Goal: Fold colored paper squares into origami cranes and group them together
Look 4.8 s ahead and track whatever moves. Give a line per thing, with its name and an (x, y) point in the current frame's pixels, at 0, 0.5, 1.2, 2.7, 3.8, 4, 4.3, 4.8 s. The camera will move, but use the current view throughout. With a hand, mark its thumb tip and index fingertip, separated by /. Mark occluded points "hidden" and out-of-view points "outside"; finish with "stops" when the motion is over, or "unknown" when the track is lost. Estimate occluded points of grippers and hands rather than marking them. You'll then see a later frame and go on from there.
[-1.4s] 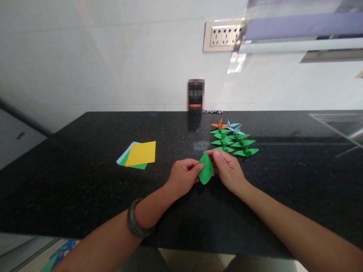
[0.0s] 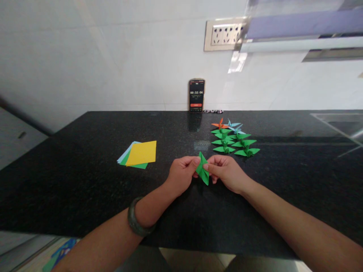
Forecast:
green folded origami paper: (202, 168) (203, 171) (202, 169) (206, 162) stops
left hand: (201, 158)/(204, 166) (204, 162)/(206, 170) (201, 160)/(199, 164) (202, 169)/(204, 154) stops
right hand: (202, 167)/(208, 170) (202, 168)/(208, 172) (210, 161)/(208, 166) (209, 157)/(213, 158) (205, 161)/(207, 162) (206, 159)/(207, 161) (209, 156)/(208, 159) (218, 146)/(212, 154)

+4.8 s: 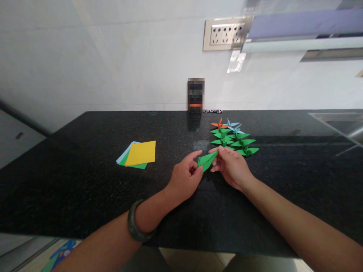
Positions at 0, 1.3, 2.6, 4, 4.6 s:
left hand: (201, 168)/(201, 153) (203, 161)/(205, 159) (201, 167)/(209, 155) (201, 165)/(206, 160) (200, 168)/(202, 154)
right hand: (218, 146)/(211, 154) (207, 157)/(207, 162) (211, 155)/(207, 161) (209, 156)/(206, 159) (209, 163)/(207, 164)

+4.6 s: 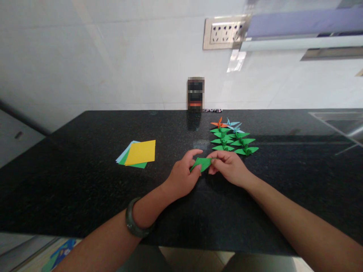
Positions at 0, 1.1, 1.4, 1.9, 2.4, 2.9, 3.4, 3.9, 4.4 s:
left hand: (199, 167)/(202, 153) (204, 160)/(206, 164) (205, 163)/(206, 168) (207, 172)/(209, 172) (208, 169)/(212, 167) (209, 166)/(210, 158) (207, 164)/(208, 155) (206, 165)/(206, 154) (206, 161)/(209, 164)
right hand: (208, 162)/(206, 163) (204, 177)/(200, 172) (205, 168)/(203, 157) (208, 166)/(205, 152) (213, 157)/(209, 155) (210, 159)/(204, 153) (210, 159)/(203, 152) (211, 158)/(209, 160) (210, 161)/(205, 162)

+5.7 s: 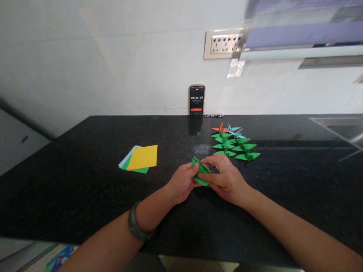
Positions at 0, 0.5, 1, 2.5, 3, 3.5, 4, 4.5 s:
green folded origami paper: (201, 172) (199, 168) (203, 176) (211, 169) (211, 171) stops
left hand: (202, 163)/(207, 167) (202, 163)/(204, 166) (206, 171)/(211, 165) (205, 166)/(206, 166) (207, 168)/(207, 166) (207, 167)/(204, 166) (210, 173)/(208, 166) (208, 170)/(210, 165)
right hand: (206, 176)/(200, 177) (203, 181)/(197, 181) (205, 171)/(205, 164) (207, 165)/(210, 167) (206, 171)/(211, 168) (207, 165)/(208, 166) (206, 165)/(208, 168) (206, 165)/(208, 170)

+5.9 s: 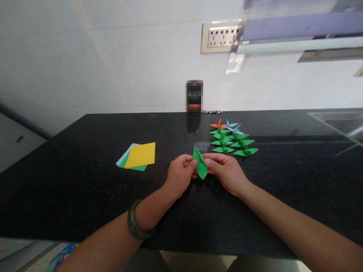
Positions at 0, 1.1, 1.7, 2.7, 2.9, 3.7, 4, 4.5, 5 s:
green folded origami paper: (200, 164) (201, 163) (202, 164) (203, 171) (202, 172) (204, 159) (204, 163) stops
left hand: (200, 160)/(198, 163) (200, 163)/(202, 167) (201, 162)/(203, 166) (204, 162)/(204, 170) (203, 161)/(199, 173) (204, 163)/(198, 163) (201, 159)/(204, 158) (200, 161)/(202, 159) (202, 163)/(201, 161)
right hand: (204, 161)/(202, 157) (206, 165)/(204, 171) (206, 160)/(207, 164) (202, 166)/(205, 165) (199, 169)/(205, 171) (205, 163)/(209, 165) (203, 168)/(206, 171) (203, 165)/(206, 171) (203, 164)/(207, 169)

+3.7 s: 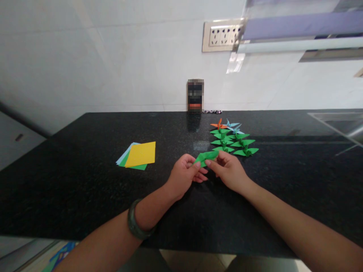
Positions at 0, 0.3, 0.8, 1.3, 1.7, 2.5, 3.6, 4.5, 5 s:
green folded origami paper: (205, 159) (205, 163) (203, 163) (203, 164) (203, 165) (204, 160) (204, 163) (204, 165) (203, 167)
left hand: (204, 162)/(198, 163) (201, 159)/(204, 157) (201, 160)/(203, 159) (203, 162)/(202, 160) (203, 164)/(203, 162) (207, 165)/(206, 160) (205, 169)/(211, 165) (206, 166)/(207, 168) (203, 161)/(205, 170)
right hand: (205, 163)/(209, 165) (203, 167)/(206, 170) (203, 164)/(207, 171) (203, 163)/(207, 169) (205, 161)/(208, 163) (208, 161)/(208, 164) (203, 170)/(202, 169) (206, 165)/(204, 164) (208, 161)/(206, 162)

